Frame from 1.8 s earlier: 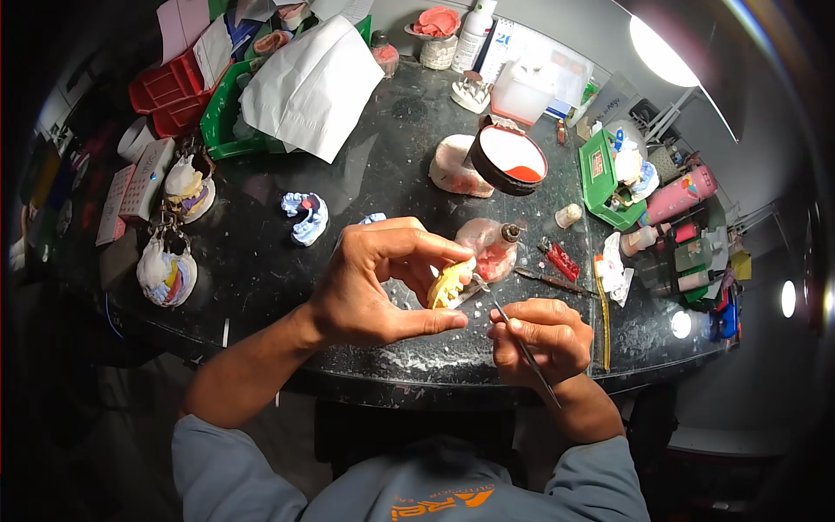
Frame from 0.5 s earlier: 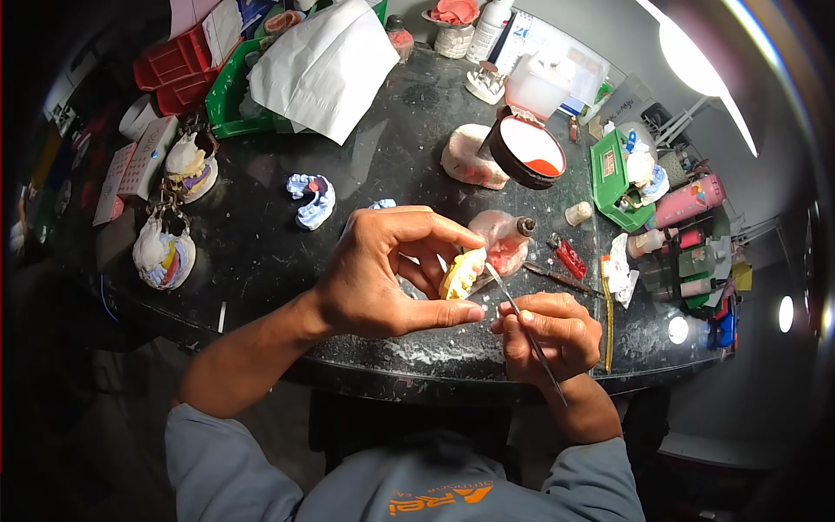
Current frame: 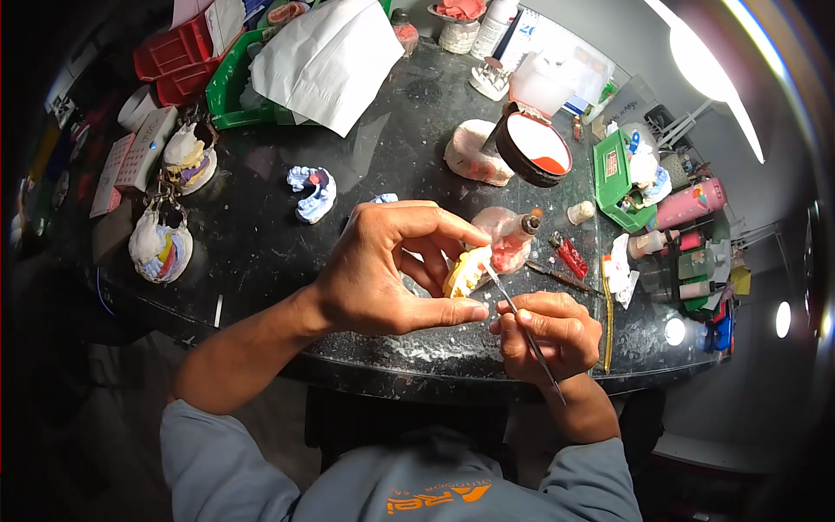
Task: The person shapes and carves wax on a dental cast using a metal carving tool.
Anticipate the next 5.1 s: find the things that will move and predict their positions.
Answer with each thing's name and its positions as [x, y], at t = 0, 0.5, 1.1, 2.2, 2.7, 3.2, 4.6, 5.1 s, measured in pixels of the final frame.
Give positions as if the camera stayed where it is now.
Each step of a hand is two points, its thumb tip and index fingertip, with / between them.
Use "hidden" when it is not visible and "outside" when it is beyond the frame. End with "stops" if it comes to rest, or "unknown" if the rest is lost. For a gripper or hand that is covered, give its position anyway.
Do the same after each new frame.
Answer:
yellow dental cast: [467, 273] [468, 271] [468, 271] [458, 251] [454, 258] [457, 269] [460, 275] [460, 276]
metal carving tool: [527, 334] [528, 336] [528, 337] [565, 305] [540, 329] [537, 328] [545, 334] [545, 335]
left hand: [475, 315]/[485, 245] [473, 315]/[487, 245] [478, 313]/[487, 243] [468, 281]/[480, 219] [470, 289]/[473, 225] [477, 302]/[466, 237] [478, 312]/[470, 246] [477, 313]/[470, 244]
right hand: [499, 314]/[524, 316] [503, 317]/[528, 318] [503, 318]/[526, 316] [548, 279]/[569, 279] [516, 302]/[532, 298] [520, 310]/[531, 302] [522, 315]/[531, 315] [525, 317]/[531, 315]

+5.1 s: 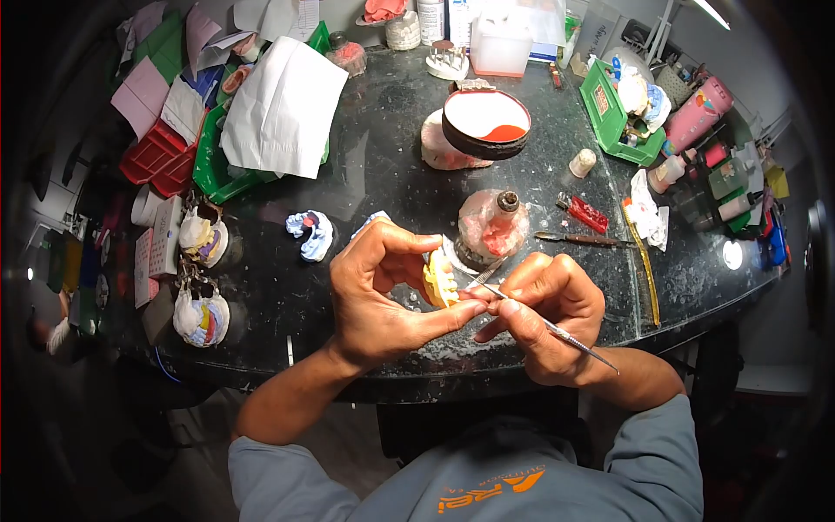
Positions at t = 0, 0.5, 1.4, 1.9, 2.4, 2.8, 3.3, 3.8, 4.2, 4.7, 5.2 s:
yellow dental cast: [440, 278] [436, 273] [430, 258] [420, 254] [423, 254] [431, 261] [440, 272] [441, 273] [442, 273] [442, 274] [437, 269]
metal carving tool: [539, 318] [554, 298] [568, 280] [576, 278] [580, 278] [557, 286] [547, 301] [548, 303] [546, 302] [547, 303] [584, 249]
left hand: [471, 309]/[438, 246] [460, 291]/[436, 241] [461, 290]/[428, 224] [443, 263]/[420, 219] [451, 269]/[417, 220] [463, 282]/[429, 227] [470, 291]/[433, 244] [471, 294]/[434, 243] [472, 294]/[434, 244] [473, 293]/[435, 243] [471, 295]/[432, 237]
right hand: [510, 305]/[520, 300] [520, 276]/[533, 274] [538, 261]/[553, 257] [549, 254]/[560, 251] [547, 252]/[560, 252] [519, 270]/[531, 268] [511, 285]/[518, 282] [509, 286]/[516, 288] [509, 286]/[515, 288] [511, 286]/[517, 287] [569, 231]/[579, 234]

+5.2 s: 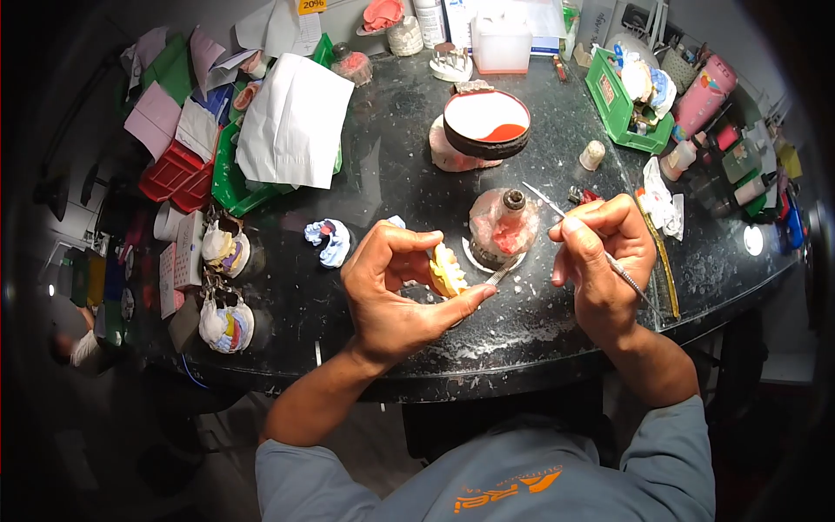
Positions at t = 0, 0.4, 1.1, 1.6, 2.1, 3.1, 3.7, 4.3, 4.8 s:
yellow dental cast: [446, 270] [431, 249] [423, 235] [421, 235] [432, 238] [450, 267] stops
metal carving tool: [590, 243] [595, 179] [612, 83] [611, 90] [608, 185] [536, 276] stops
left hand: [481, 294]/[439, 240] [467, 274]/[425, 218] [454, 256]/[431, 204] [452, 257]/[430, 204] [458, 270]/[433, 208] [474, 289]/[442, 240] unknown
right hand: [574, 226]/[584, 228] [595, 193]/[593, 172] [567, 82]/[570, 99] [568, 87]/[574, 105] [583, 173]/[583, 184] [515, 273]/[524, 263] stops

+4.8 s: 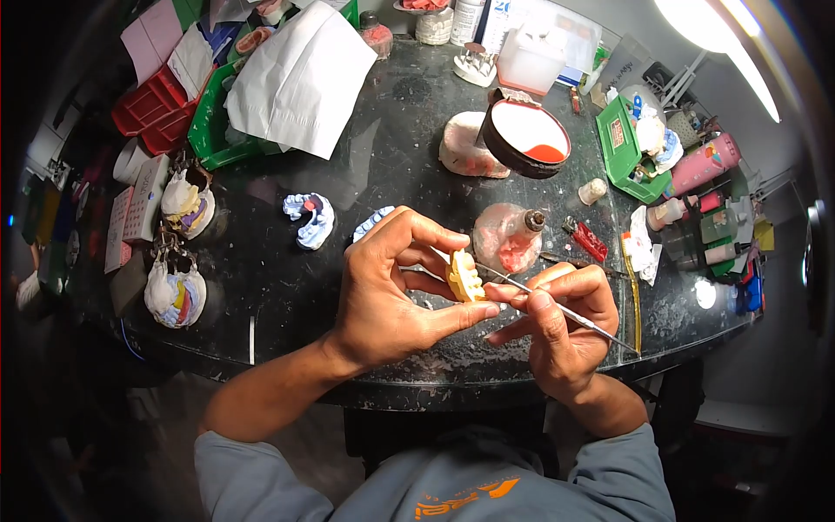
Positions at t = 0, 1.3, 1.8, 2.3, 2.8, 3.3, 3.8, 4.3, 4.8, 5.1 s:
metal carving tool: [556, 305] [554, 305] [553, 307] [565, 309] [598, 317] [601, 295] [610, 271] [624, 264] [576, 313] [571, 305]
left hand: [484, 312]/[463, 244] [485, 311]/[462, 246] [487, 307]/[462, 247] [485, 314]/[471, 239] [480, 309]/[468, 238] [478, 300]/[453, 242] [480, 296]/[454, 235] [475, 293]/[454, 237] [482, 306]/[462, 247] [483, 311]/[468, 247]
right hand: [537, 298]/[546, 290] [537, 298]/[547, 286] [535, 300]/[544, 289] [546, 302]/[559, 289] [563, 289]/[583, 280] [571, 271]/[588, 272] [592, 257]/[606, 249] [610, 257]/[614, 242] [555, 305]/[555, 291] [555, 301]/[554, 288]

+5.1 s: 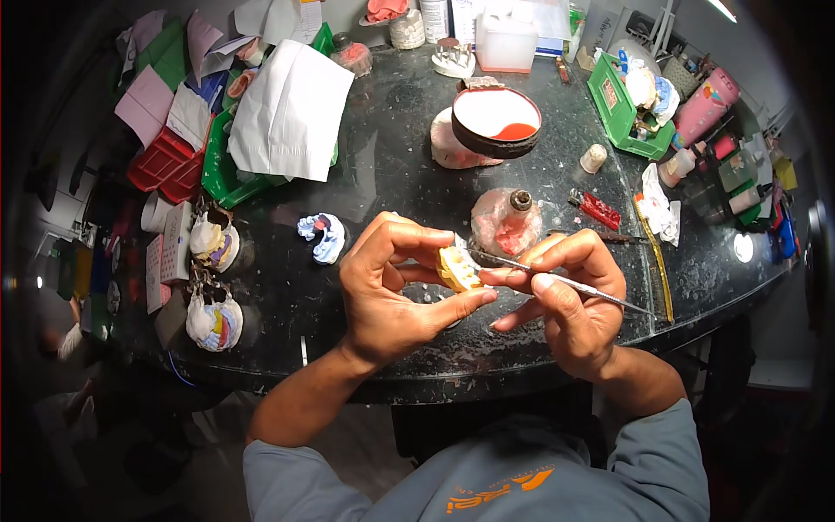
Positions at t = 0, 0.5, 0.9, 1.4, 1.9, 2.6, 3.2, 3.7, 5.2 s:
metal carving tool: [561, 279] [550, 277] [552, 279] [553, 280] [554, 282] [563, 283] [569, 287] [568, 291] [571, 297]
left hand: [481, 297]/[450, 238] [480, 296]/[450, 236] [481, 295]/[450, 235] [480, 296]/[449, 236] [482, 295]/[449, 237] [485, 293]/[437, 245] [484, 296]/[428, 253] [486, 301]/[427, 265] [481, 303]/[437, 252]

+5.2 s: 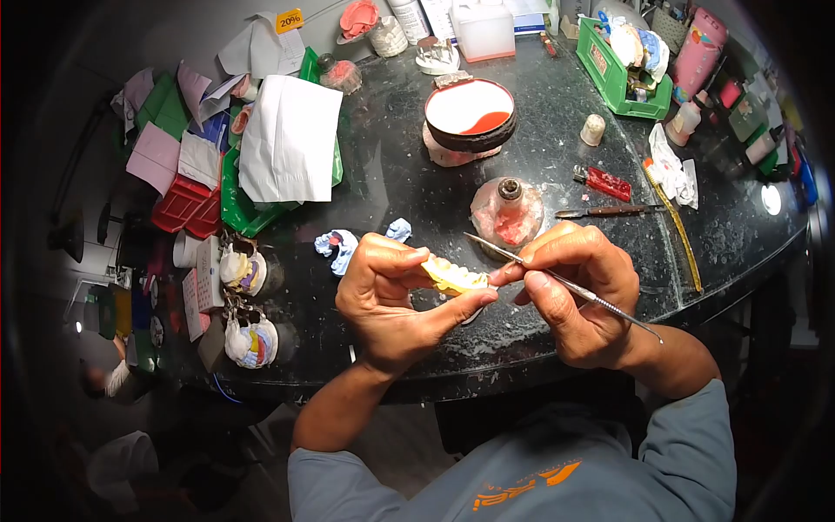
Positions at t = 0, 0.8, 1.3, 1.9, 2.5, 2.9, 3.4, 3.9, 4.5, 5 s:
metal carving tool: [565, 283] [570, 266] [566, 273] [567, 274] [566, 274] [566, 274] [565, 274] [566, 274] [568, 291] [558, 307]
left hand: [481, 298]/[425, 255] [478, 292]/[444, 225] [480, 288]/[449, 223] [480, 289]/[448, 222] [479, 288]/[447, 222] [479, 288]/[448, 222] [479, 288]/[449, 223] [480, 287]/[447, 224] [478, 292]/[447, 227] [478, 294]/[446, 231]
right hand: [532, 279]/[533, 262] [550, 263]/[541, 246] [540, 274]/[536, 258] [538, 273]/[537, 259] unknown

